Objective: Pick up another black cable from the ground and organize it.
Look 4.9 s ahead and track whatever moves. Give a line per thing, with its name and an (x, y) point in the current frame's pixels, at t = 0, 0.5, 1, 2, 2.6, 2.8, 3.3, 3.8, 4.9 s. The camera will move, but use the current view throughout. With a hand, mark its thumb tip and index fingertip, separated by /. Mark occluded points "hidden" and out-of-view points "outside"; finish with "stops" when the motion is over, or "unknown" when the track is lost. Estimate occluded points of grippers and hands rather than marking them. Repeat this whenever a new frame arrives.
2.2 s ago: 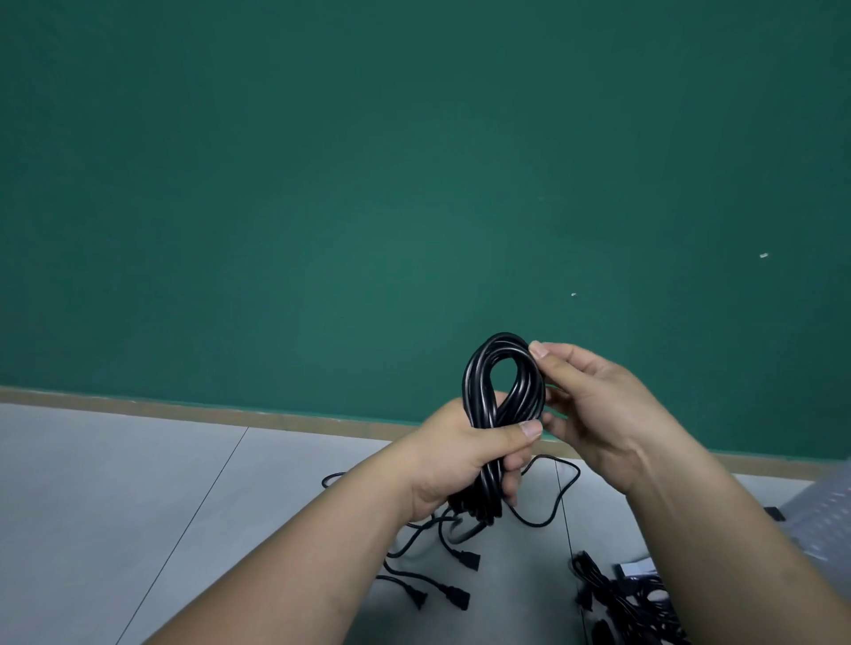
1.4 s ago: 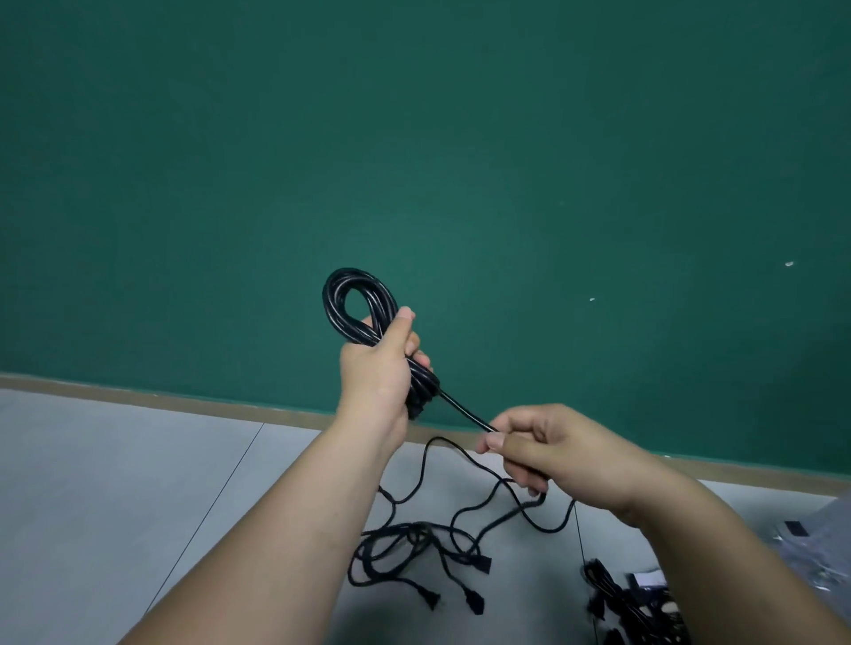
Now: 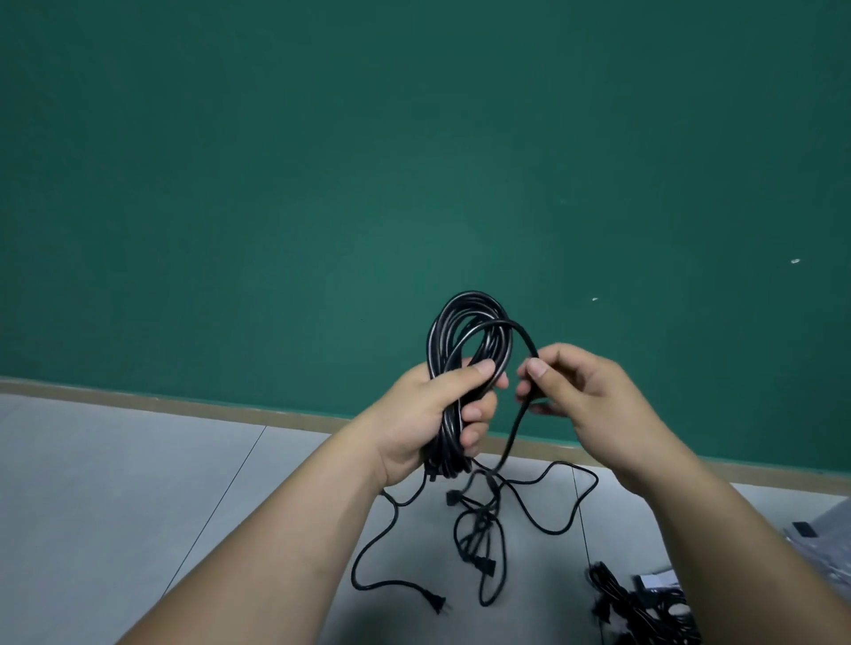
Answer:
thick black power cable: (459, 378) (479, 397) (497, 405) (397, 350) (506, 430) (491, 410) (447, 370) (456, 370) (372, 330)
left hand: (493, 369)/(502, 389) (518, 401)/(507, 422) (528, 414)/(531, 411) (437, 322)/(428, 353) (549, 455)/(535, 453) (543, 418)/(519, 432) (483, 362)/(492, 369) (495, 373)/(498, 371) (392, 322)/(390, 317)
right hand: (534, 364)/(522, 377) (533, 339)/(542, 363) (535, 348)/(537, 365) (490, 385)/(479, 389) (515, 375)/(552, 357) (553, 359)/(558, 374) (524, 356)/(506, 379) (507, 383)/(485, 398) (577, 360)/(569, 362)

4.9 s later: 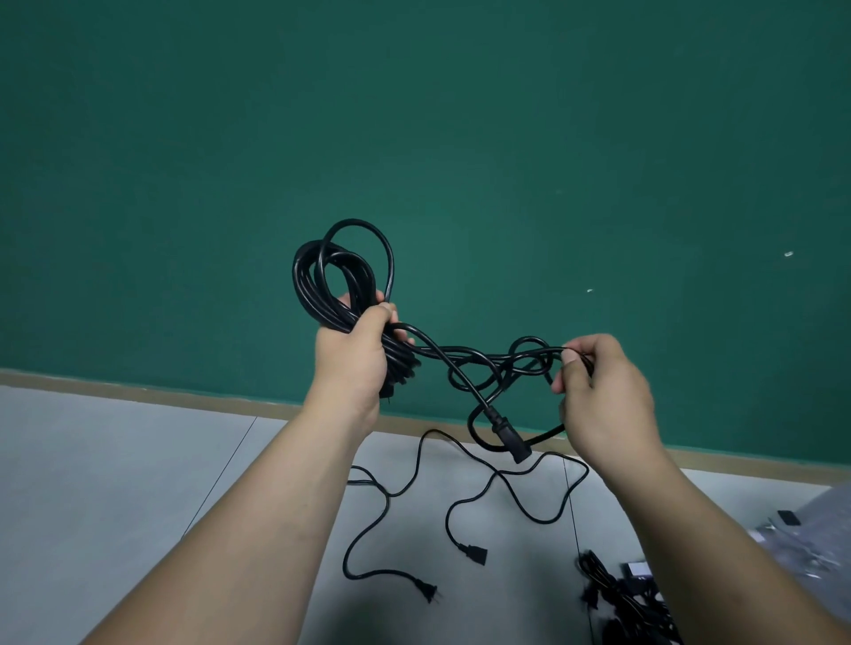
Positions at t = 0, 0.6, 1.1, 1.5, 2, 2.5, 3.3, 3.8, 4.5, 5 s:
thick black power cable: (366, 319) (396, 334) (417, 327) (375, 316) (392, 332) (349, 318) (395, 325) (349, 315) (344, 312) (313, 316)
left hand: (386, 311)/(384, 306) (434, 324)/(430, 314) (448, 333)/(460, 343) (397, 313)/(415, 317) (418, 330)/(428, 328) (375, 308)/(369, 305) (434, 318)/(427, 306) (378, 317)/(381, 310) (372, 310)/(370, 306) (341, 313)/(342, 305)
right hand: (573, 351)/(565, 353) (469, 384)/(468, 346) (524, 376)/(531, 378) (589, 364)/(591, 363) (542, 366)/(534, 355) (565, 393)/(559, 372) (472, 424)/(478, 425) (568, 346)/(553, 370) (556, 406)/(527, 399) (491, 467)/(470, 432)

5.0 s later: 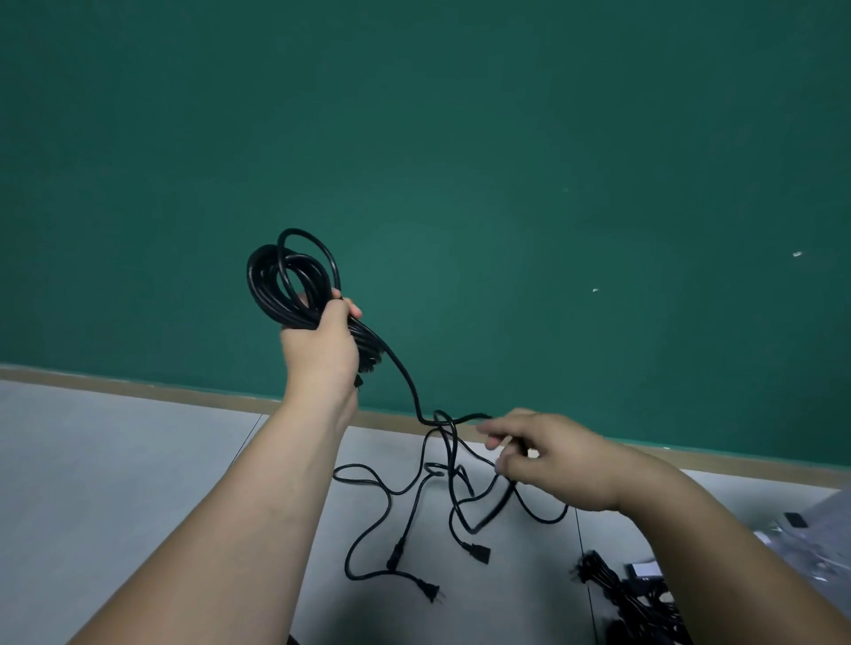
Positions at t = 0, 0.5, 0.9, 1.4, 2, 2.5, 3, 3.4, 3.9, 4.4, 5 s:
thick black power cable: (319, 314) (378, 319) (362, 313) (384, 322) (422, 340) (383, 335) (452, 381) (506, 418) (484, 401) (513, 418) (518, 439)
left hand: (347, 311)/(349, 303) (398, 319)/(410, 323) (380, 313)/(387, 318) (417, 321)/(414, 308) (458, 326)/(463, 326) (412, 317)/(400, 330) (496, 352)/(475, 396) (575, 421)/(535, 439) (527, 417)/(512, 415) (563, 414)/(550, 435) (549, 475)/(541, 468)
right hand: (495, 465)/(475, 430) (506, 402)/(541, 453) (594, 345)/(556, 386) (498, 371)/(501, 391) (509, 380)/(495, 384) (489, 428)/(481, 434) (534, 368)/(532, 355) (528, 361)/(542, 347) (542, 346)/(540, 348) (544, 332)/(550, 347) (533, 378)/(521, 365)

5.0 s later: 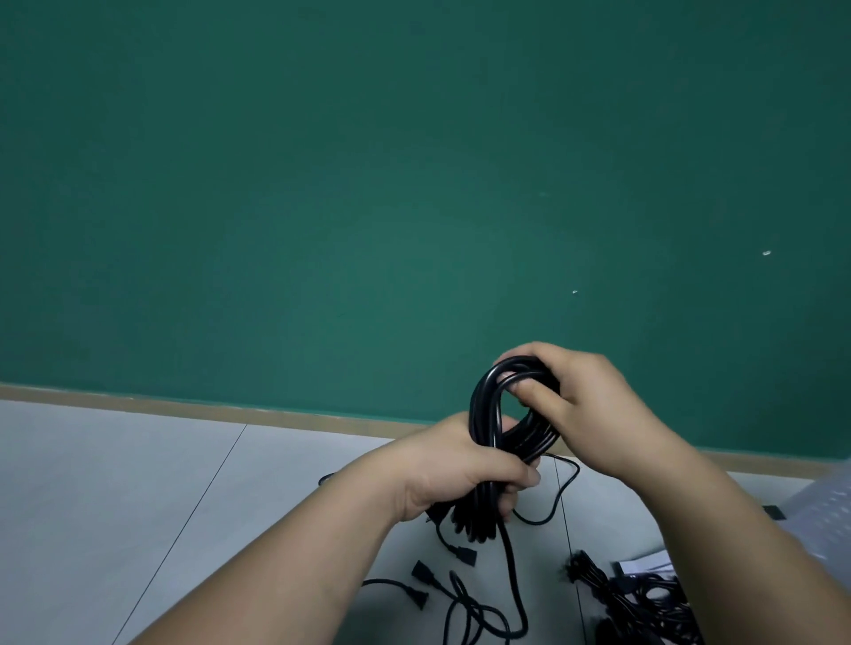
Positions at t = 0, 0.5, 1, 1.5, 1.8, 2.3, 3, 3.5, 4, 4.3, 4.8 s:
thick black power cable: (497, 444) (490, 409) (358, 327) (478, 424) (491, 429) (476, 401) (491, 420) (461, 380) (390, 330) (453, 390) (486, 413)
left hand: (529, 479)/(521, 472) (535, 420)/(527, 413) (383, 317)/(376, 326) (499, 356)/(509, 428) (484, 339)/(543, 440) (505, 429)/(514, 412) (530, 450)/(525, 436) (505, 375)/(504, 376) (408, 332)/(403, 333) (486, 368)/(485, 390) (502, 350)/(528, 426)
right hand: (511, 382)/(499, 370) (510, 355)/(497, 334) (498, 406)/(491, 416) (511, 358)/(510, 338) (506, 358)/(512, 342) (527, 358)/(534, 347) (528, 337)/(527, 337) (516, 351)/(476, 383) (488, 425)/(493, 437) (503, 380)/(515, 365) (514, 362)/(533, 310)

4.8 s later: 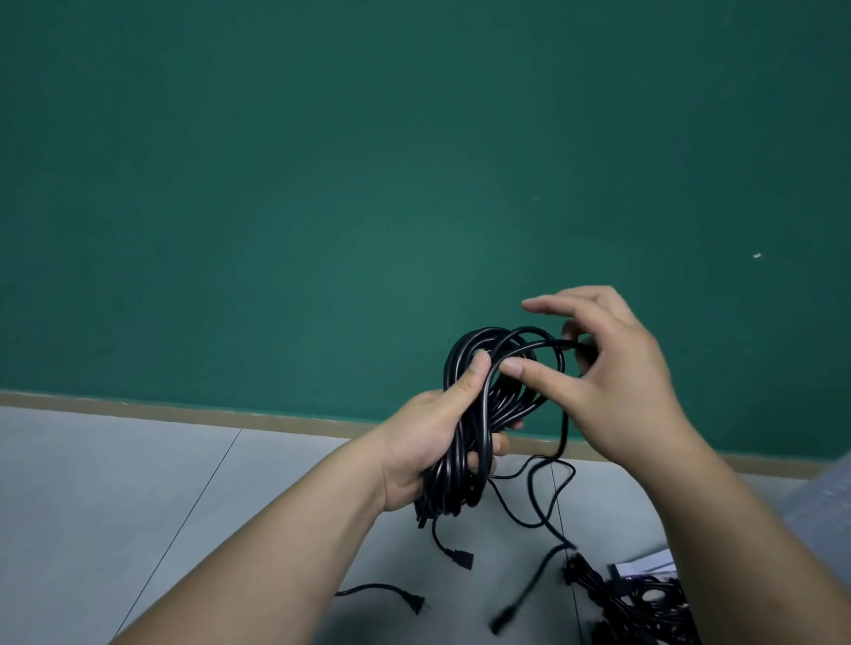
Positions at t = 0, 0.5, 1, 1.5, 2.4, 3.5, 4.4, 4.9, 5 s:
thick black power cable: (479, 416) (488, 446) (469, 415) (482, 423) (397, 358) (394, 361) (451, 442) (505, 514) (511, 516)
left hand: (494, 354)/(521, 429) (522, 475)/(520, 462) (500, 435)/(506, 426) (516, 437)/(518, 432) (427, 344)/(430, 335) (426, 347)/(426, 339) (479, 461)/(478, 456) (517, 577)/(524, 532) (500, 569)/(500, 531)
right hand: (506, 366)/(525, 314) (483, 398)/(509, 368) (537, 341)/(536, 341) (520, 338)/(509, 341) (482, 382)/(463, 388) (485, 398)/(471, 409) (508, 382)/(504, 372) (478, 440)/(478, 422) (498, 447)/(497, 433)

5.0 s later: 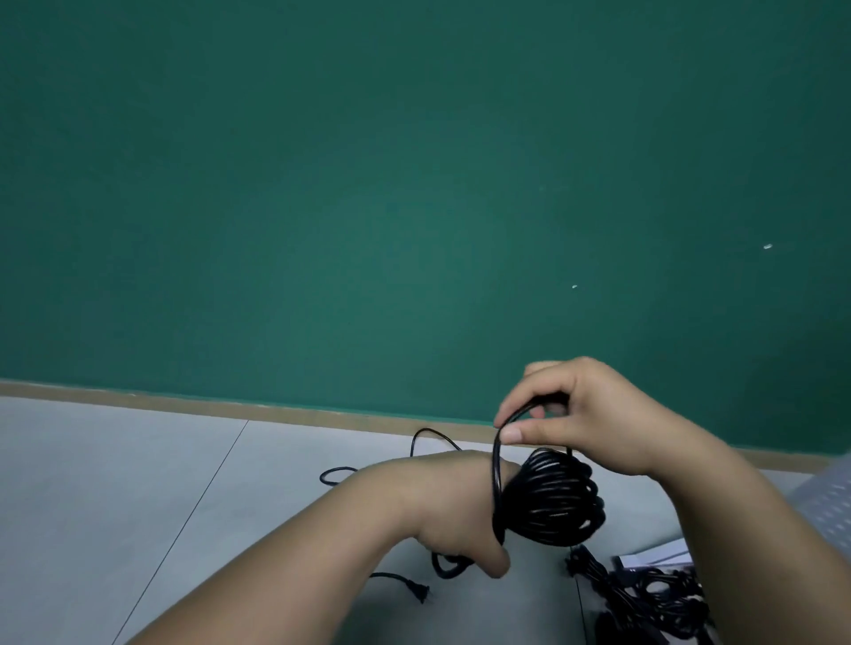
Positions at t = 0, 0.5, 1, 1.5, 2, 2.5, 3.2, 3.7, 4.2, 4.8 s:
thick black power cable: (516, 505) (459, 423) (428, 411) (507, 495) (515, 418) (453, 379) (497, 407) (502, 410) (507, 406) (490, 393)
left hand: (505, 558)/(504, 520) (481, 451)/(463, 438) (429, 437)/(426, 398) (495, 497)/(490, 477) (538, 460)/(511, 401) (480, 378)/(460, 371) (520, 426)/(509, 389) (528, 422)/(517, 397) (531, 418)/(524, 400) (515, 397)/(505, 386)
right hand: (503, 436)/(501, 423) (497, 429)/(512, 450) (463, 458)/(487, 470) (475, 467)/(485, 435) (542, 425)/(540, 432) (486, 428)/(488, 409) (543, 401)/(536, 412) (549, 404)/(553, 422) (565, 412)/(553, 414) (530, 377)/(510, 369)

